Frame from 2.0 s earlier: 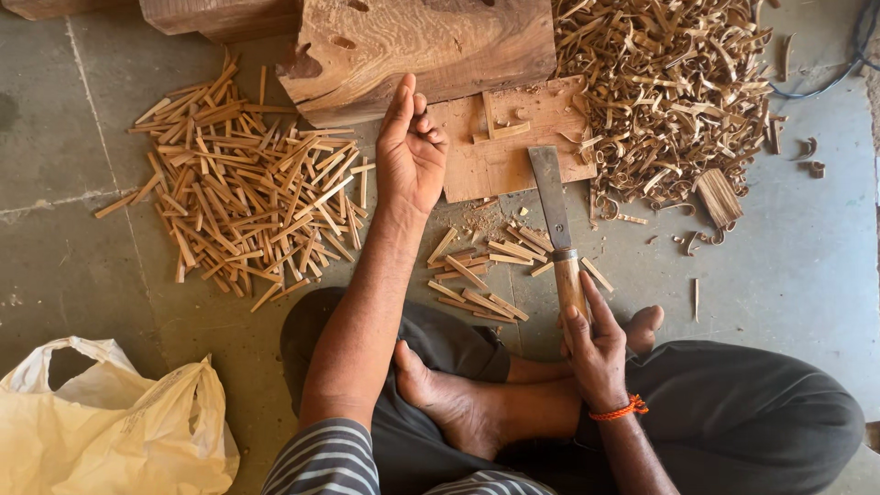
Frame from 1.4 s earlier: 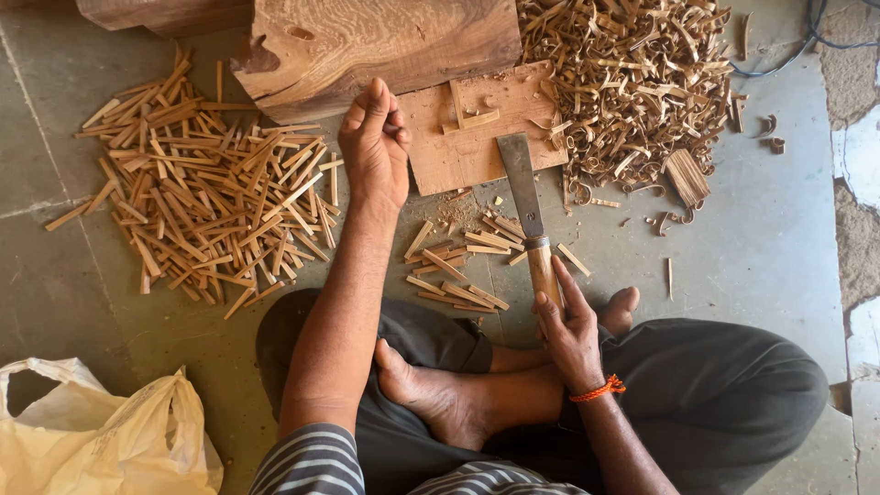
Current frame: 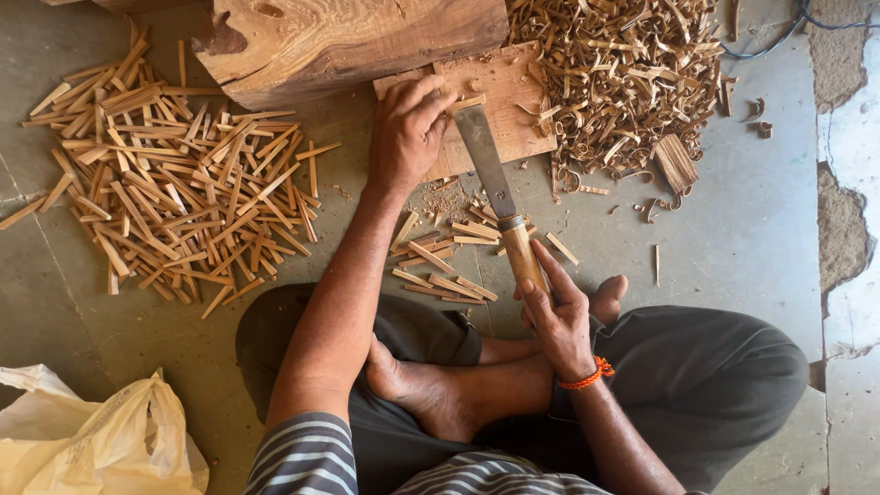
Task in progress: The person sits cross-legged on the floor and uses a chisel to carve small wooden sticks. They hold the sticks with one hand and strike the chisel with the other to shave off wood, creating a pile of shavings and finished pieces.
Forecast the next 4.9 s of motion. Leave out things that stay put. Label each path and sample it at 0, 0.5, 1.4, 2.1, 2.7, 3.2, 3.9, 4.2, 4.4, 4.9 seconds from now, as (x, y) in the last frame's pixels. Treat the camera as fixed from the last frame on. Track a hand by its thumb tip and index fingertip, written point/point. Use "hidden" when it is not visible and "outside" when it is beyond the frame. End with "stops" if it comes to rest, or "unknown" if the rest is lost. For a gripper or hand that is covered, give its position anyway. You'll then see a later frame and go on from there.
wooden-handled chisel: (509, 220) (509, 215) (505, 182) (505, 213) (497, 211) (472, 180) (519, 196) (496, 208) (493, 202) (488, 192)
small wooden stick: (465, 103) (461, 100) (434, 121) (458, 96) (453, 95) (455, 95) (459, 96) (458, 92) (450, 89) hidden
left hand: (452, 120)/(453, 95) (448, 118)/(440, 102) (440, 118)/(422, 75) (448, 111)/(445, 83) (448, 105)/(451, 109) (444, 120)/(443, 110) (450, 108)/(443, 91) (441, 106)/(445, 88) (444, 108)/(446, 98) (443, 109)/(447, 101)
right hand: (525, 286)/(536, 245) (525, 280)/(534, 239) (511, 248)/(525, 210) (519, 275)/(530, 235) (507, 270)/(522, 231) (481, 245)/(494, 202) (528, 259)/(542, 222) (511, 270)/(523, 230) (505, 261)/(517, 222) (503, 247)/(512, 205)

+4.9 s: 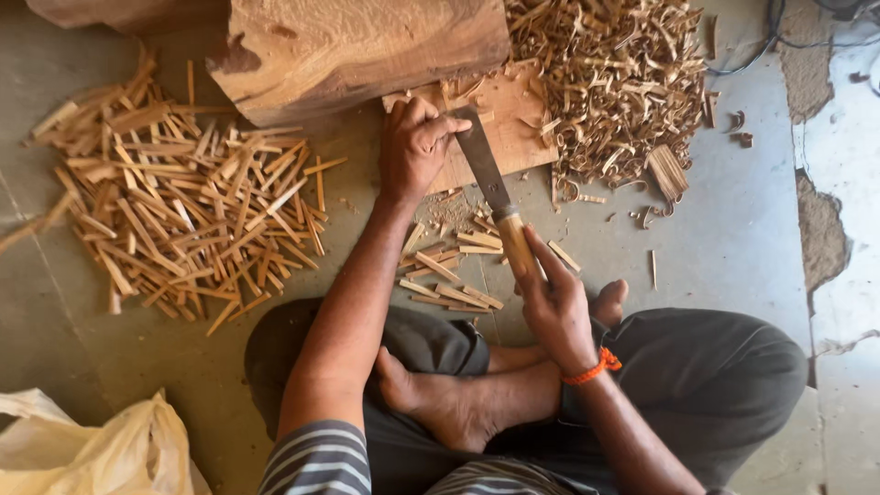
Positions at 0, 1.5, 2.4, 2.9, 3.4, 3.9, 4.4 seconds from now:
wooden-handled chisel: (505, 210) (546, 255) (579, 202) (554, 187) (544, 184) (544, 195) (540, 187)
small wooden stick: hidden hidden hidden hidden (487, 175) (479, 165) (467, 166)
left hand: (457, 133)/(462, 126) (444, 109)/(437, 104) (478, 171)/(474, 174) (466, 191)/(470, 184) (478, 194)/(479, 176) (486, 189)/(481, 177) (474, 179)/(451, 139)
right hand: (520, 263)/(528, 223) (550, 308)/(558, 270) (636, 247)/(607, 223) (592, 230)/(580, 209) (584, 232)/(569, 210) (580, 241)/(565, 219) (587, 235)/(565, 211)

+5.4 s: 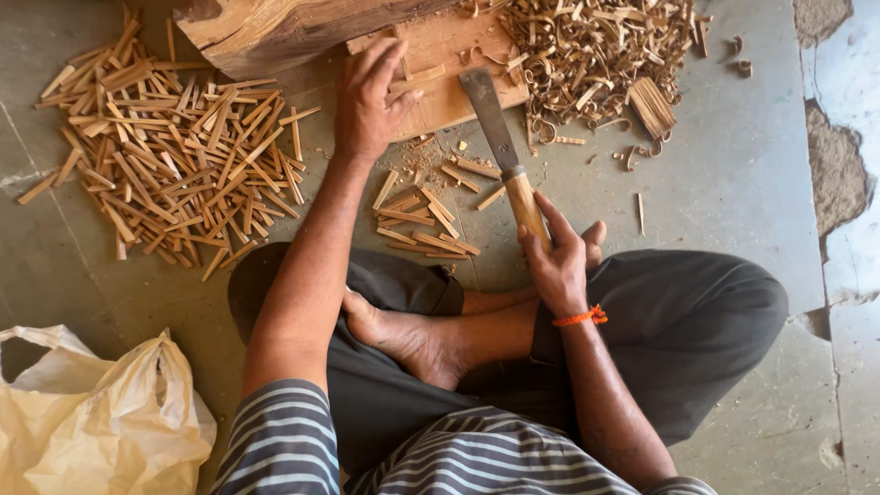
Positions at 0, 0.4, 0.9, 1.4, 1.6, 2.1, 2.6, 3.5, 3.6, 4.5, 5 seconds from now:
wooden-handled chisel: (512, 172) (471, 173) (454, 170) (427, 131) (471, 123) (475, 166) (459, 165) (483, 167) (476, 172) (442, 132) (485, 164)
small wooden stick: (404, 87) (418, 69) (411, 68) (410, 70) (410, 71) (419, 72) (422, 73) stops
left hand: (419, 91)/(400, 40) (400, 75)/(394, 30) (400, 72)/(401, 40) (399, 70)/(405, 39) (397, 75)/(394, 34) (418, 81)/(401, 39) (415, 78)/(422, 52) (427, 85)/(412, 42) (429, 85)/(411, 42) (415, 81)/(418, 50) (425, 84)/(415, 50)
right hand: (522, 229)/(537, 194) (486, 235)/(500, 196) (465, 228)/(483, 190) (440, 177)/(451, 139) (479, 187)/(491, 155) (485, 227)/(503, 192) (474, 229)/(485, 188) (488, 225)/(507, 191) (485, 230)/(503, 195) (457, 183)/(470, 151) (494, 223)/(510, 190)

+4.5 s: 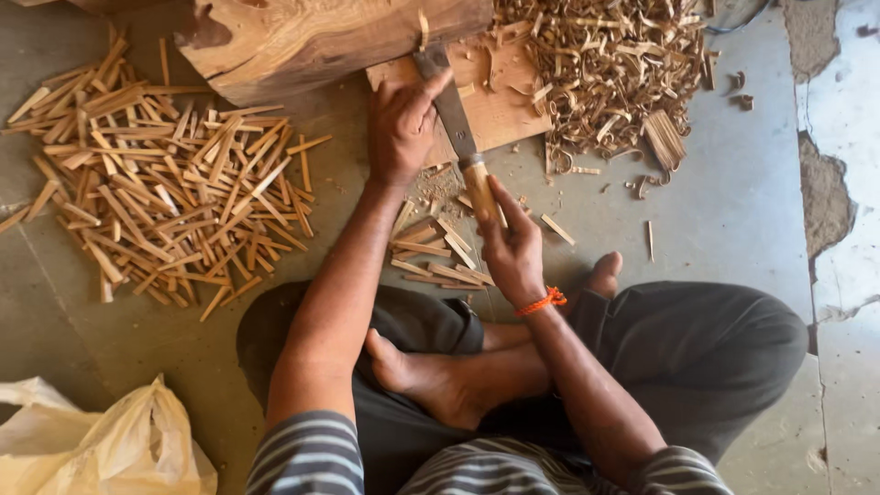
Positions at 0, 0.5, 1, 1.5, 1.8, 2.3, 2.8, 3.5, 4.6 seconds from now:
wooden-handled chisel: (470, 159) (515, 196) (494, 192) (492, 189) (470, 150) (539, 222) (599, 209) (589, 208) (657, 197)
flat wooden work board: (466, 98) (466, 98) (466, 98) (466, 98) (466, 98) (466, 98) (466, 98) (528, 103) (531, 102)
left hand: (436, 100)/(447, 71) (447, 104)/(442, 69) (438, 96)/(451, 82) (435, 93)/(449, 79) (423, 95)/(438, 75) (474, 83)/(482, 66) (492, 78)/(481, 91) (561, 101)/(566, 76) (653, 57)/(650, 10)
right hand: (487, 215)/(497, 180) (526, 258)/(538, 221) (514, 248)/(520, 206) (513, 253)/(518, 205) (482, 205)/(493, 170) (538, 273)/(550, 236) (584, 263)/(611, 222) (575, 262)/(603, 217) (619, 244)/(651, 220)

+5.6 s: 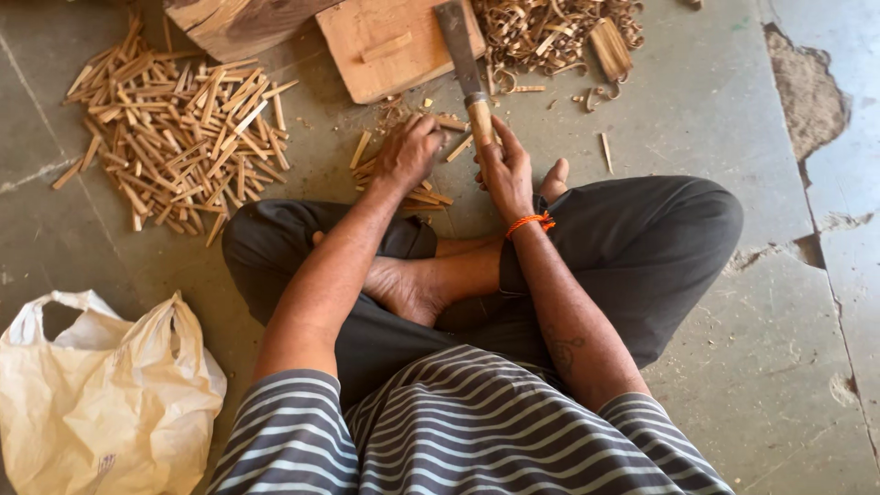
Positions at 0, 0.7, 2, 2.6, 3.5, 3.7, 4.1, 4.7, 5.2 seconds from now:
wooden-handled chisel: (474, 98) (476, 103) (477, 111) (443, 117) (445, 119) (446, 120) (442, 118) (421, 91) (409, 87)
small wooden stick: hidden (384, 101) (395, 46) (403, 46) (405, 46) (407, 48) (403, 46) hidden hidden
left hand: (440, 135)/(441, 137) (369, 90)/(375, 94) (397, 54)/(374, 25) (399, 66)/(379, 21) (405, 65)/(381, 20) (406, 65)/(383, 22) (397, 58)/(388, 44) (397, 49)/(394, 50) (389, 43)/(390, 50)
right hand: (485, 139)/(494, 116) (483, 144)/(495, 121) (481, 161)/(498, 130) (456, 159)/(469, 131) (457, 165)/(471, 133) (459, 165)/(472, 132) (457, 161)/(469, 129) (439, 135)/(447, 105) (429, 137)/(437, 109)

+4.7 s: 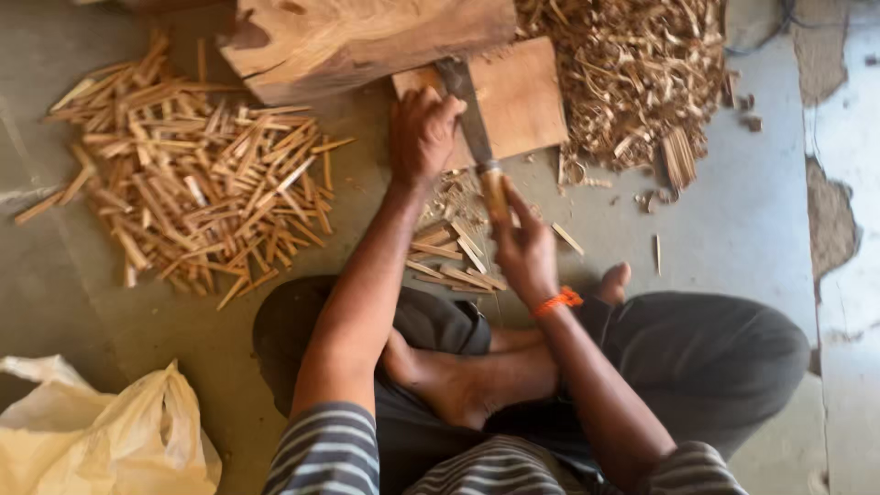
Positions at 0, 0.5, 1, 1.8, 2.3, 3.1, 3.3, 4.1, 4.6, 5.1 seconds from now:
wooden-handled chisel: (487, 166) (483, 166) (548, 210) (548, 217) (546, 221) (514, 211) (504, 192) (496, 171) (572, 180) (525, 212)
left hand: (459, 101)/(460, 105) (455, 95)/(454, 104) (414, 79)/(405, 67) (467, 112)/(448, 110) (473, 118)/(470, 89) (460, 106)/(470, 105) (454, 111)/(470, 106) (461, 107)/(480, 97) (474, 113)/(467, 108) (473, 111)/(474, 75)
right hand: (502, 224)/(511, 189) (499, 233)/(507, 197) (552, 287)/(571, 236) (552, 291)/(571, 253) (544, 287)/(568, 250) (523, 278)/(538, 240) (511, 241)/(526, 206) (499, 241)/(518, 202) (570, 257)/(586, 219) (535, 278)/(550, 240)

